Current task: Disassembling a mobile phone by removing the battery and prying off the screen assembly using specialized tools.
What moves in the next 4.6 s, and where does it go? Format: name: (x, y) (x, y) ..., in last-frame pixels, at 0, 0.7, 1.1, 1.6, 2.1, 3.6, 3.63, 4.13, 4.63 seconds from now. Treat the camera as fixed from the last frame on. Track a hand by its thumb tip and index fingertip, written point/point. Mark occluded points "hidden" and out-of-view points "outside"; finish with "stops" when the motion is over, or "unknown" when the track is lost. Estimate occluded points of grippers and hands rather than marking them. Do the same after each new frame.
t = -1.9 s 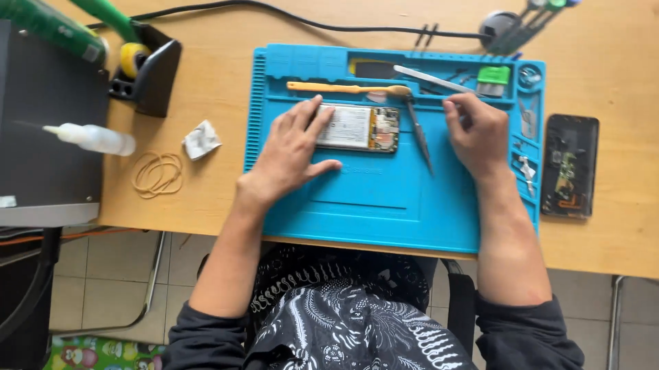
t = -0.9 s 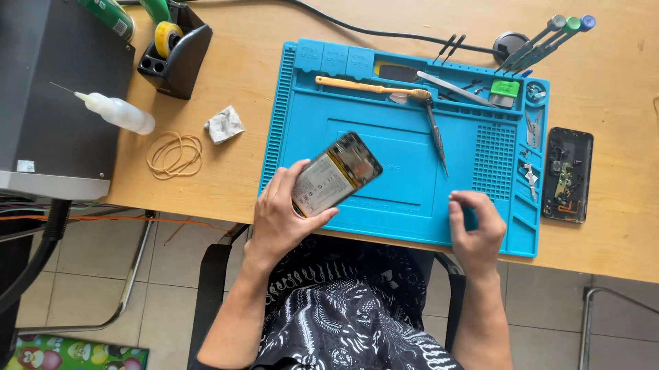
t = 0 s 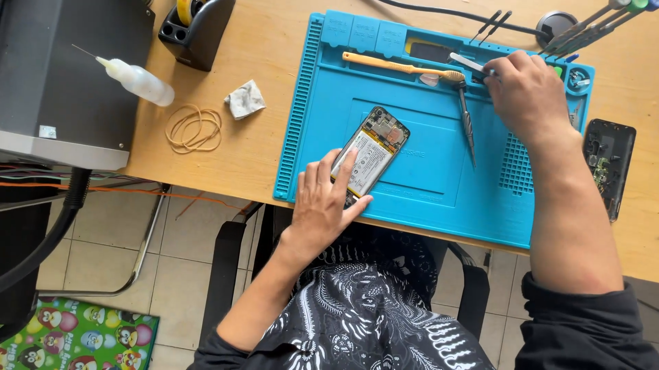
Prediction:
opened phone with exposed battery: (366, 157) (380, 161) (382, 162) (385, 160) (395, 150) (397, 144) stops
silver metal tweezers: (486, 71) (522, 77) (430, 105) (412, 113) stops
dark precision screwdriver: (466, 123) (466, 123) (466, 123) (466, 123) (516, 121) (444, 159) (444, 158) (442, 156) (451, 160)
left hand: (370, 199)/(353, 150) (360, 197)/(369, 152) (359, 197)/(372, 153) (362, 196)/(373, 154) (374, 176)/(399, 139) (374, 168)/(385, 126) (374, 168)/(385, 126) (376, 169)/(386, 129) (377, 165)/(393, 127)
right hand: (489, 79)/(489, 70) (517, 80)/(520, 80) (434, 111)/(440, 109) (451, 93)/(459, 63) (511, 123)/(575, 85) (428, 161)/(458, 148) (428, 161)/(458, 148) (426, 162)/(452, 147) (436, 165)/(474, 147)

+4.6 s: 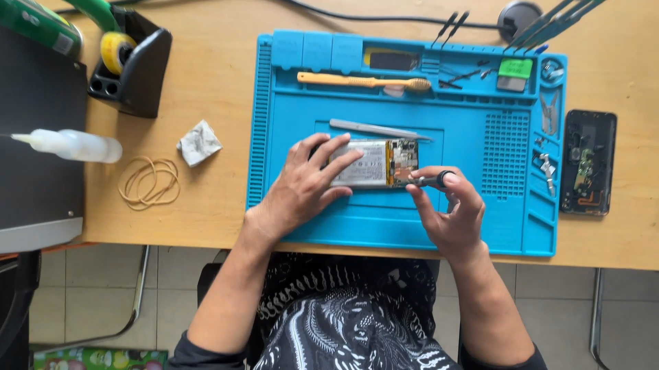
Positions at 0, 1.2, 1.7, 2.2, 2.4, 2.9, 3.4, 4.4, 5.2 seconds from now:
dark precision screwdriver: (425, 181) (415, 171) (423, 173) (415, 177) (417, 174) (409, 171) (415, 169) (417, 176) (410, 183)
right hand: (410, 188)/(446, 171) (406, 184)/(430, 167) (413, 184)/(443, 165) (420, 184)/(430, 172) (433, 184)/(438, 173) (404, 179)/(428, 158) (412, 179)/(440, 151) (416, 185)/(439, 161) (401, 191)/(427, 167)

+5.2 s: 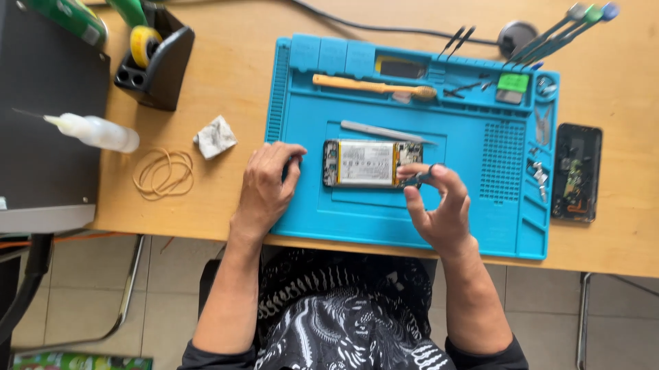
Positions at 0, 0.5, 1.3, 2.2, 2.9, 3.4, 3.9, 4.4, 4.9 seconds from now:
dark precision screwdriver: (419, 178) (424, 190) (403, 175) (444, 181) (435, 183) (429, 183) (428, 176) (430, 171) (432, 172)
left hand: (298, 157)/(308, 154) (325, 191)/(315, 155) (321, 190)/(313, 160) (351, 192)/(335, 141) stops
right hand: (409, 187)/(435, 164) (416, 197)/(448, 191) (420, 192)/(434, 194) (432, 190)/(467, 166) (422, 193)/(460, 184) (432, 192)/(454, 182) (414, 182)/(444, 170) (424, 182)/(458, 161) (415, 178)/(455, 162)

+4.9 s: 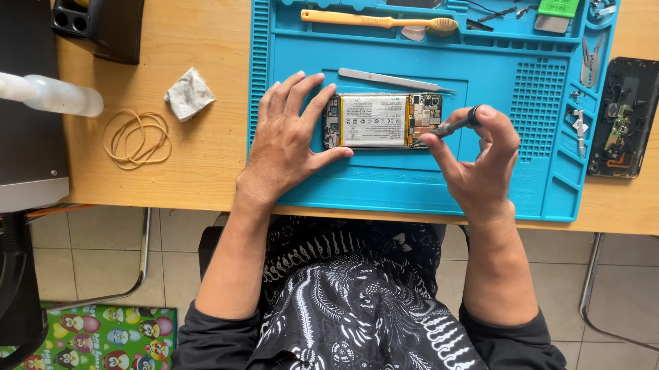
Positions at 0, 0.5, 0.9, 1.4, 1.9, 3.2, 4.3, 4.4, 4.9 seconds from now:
opened phone with exposed battery: (382, 121) (381, 120) (381, 120) (379, 122) (380, 119) (382, 131) (386, 157) stops
dark precision screwdriver: (449, 127) (450, 122) (485, 113) outside outside outside stops
orange toothbrush: (379, 21) (379, 21) (379, 21) (379, 21) (379, 21) (379, 21) (383, 34) (432, 8) (394, 13)
left hand: (355, 153)/(332, 86) (354, 154)/(332, 87) (353, 153)/(331, 87) (348, 155)/(330, 86) (348, 153)/(330, 85) (355, 167)/(329, 110) (367, 200)/(340, 146) (363, 200)/(341, 144) (360, 198)/(341, 142)
right hand: (426, 135)/(478, 113) (436, 134)/(481, 105) (461, 121)/(579, 93) (658, 81)/outside outside (449, 142)/(449, 119) (416, 24)/(415, 25) (443, 23)/(445, 22) (430, 10)/(427, 11)

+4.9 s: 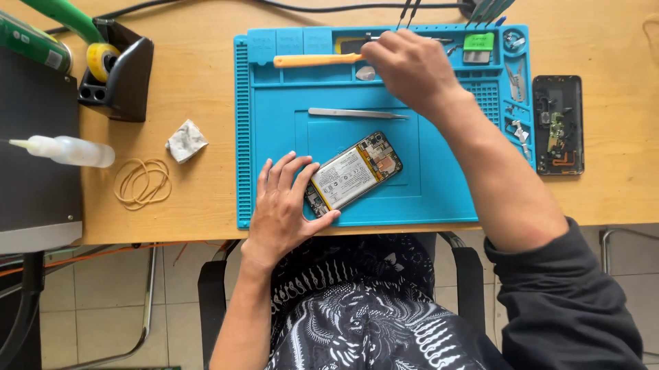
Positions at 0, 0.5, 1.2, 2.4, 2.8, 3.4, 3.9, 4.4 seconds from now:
silver metal tweezers: (357, 113) (359, 112) (462, 225) (405, 233) (404, 232) (403, 230) stops
orange toothbrush: (342, 59) (315, 85) stops
left hand: (338, 213)/(315, 165) (339, 211)/(317, 165) (339, 219)/(321, 168) (349, 213)/(338, 168) stops
right hand: (375, 54)/(373, 55) (375, 115)/(373, 105) (463, 233)/(451, 213) (394, 225)/(393, 213) (394, 223)/(393, 212) (394, 222)/(392, 211) stops

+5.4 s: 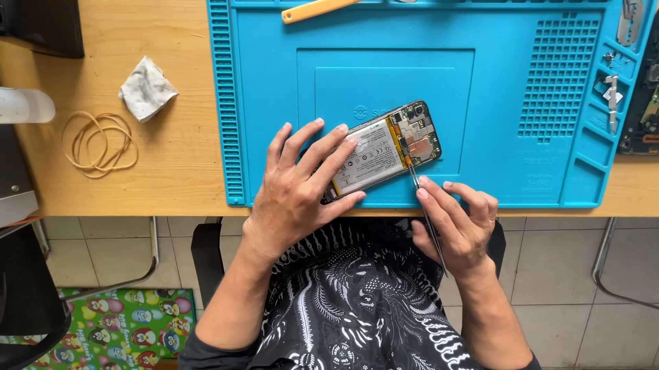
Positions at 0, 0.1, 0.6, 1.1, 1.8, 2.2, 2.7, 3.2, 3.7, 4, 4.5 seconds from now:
opened phone with exposed battery: (377, 153) (377, 153) (377, 152) (376, 153) (378, 152) (374, 151) (390, 134) (381, 162) stops
silver metal tweezers: (427, 217) (429, 220) (429, 214) (426, 214) (434, 211) (498, 231) (490, 235) (484, 215) (473, 210) (467, 208) (438, 205)
left hand: (366, 192)/(353, 141) (365, 191)/(353, 141) (364, 191)/(352, 141) (363, 191)/(353, 140) (378, 189)/(363, 129) (354, 182)/(398, 116) (388, 177)/(383, 122) (390, 183)/(387, 134) (372, 156)/(396, 143) (381, 161)/(406, 152) (383, 200)/(395, 165)
right hand: (415, 219)/(418, 193) (416, 225)/(420, 197) (424, 224)/(422, 201) (420, 219)/(417, 198) (432, 230)/(430, 214) (496, 248)/(502, 223) (485, 247)/(503, 213) (477, 222)/(488, 192) (460, 219)/(475, 189) (456, 217)/(472, 186) (427, 209)/(425, 187)

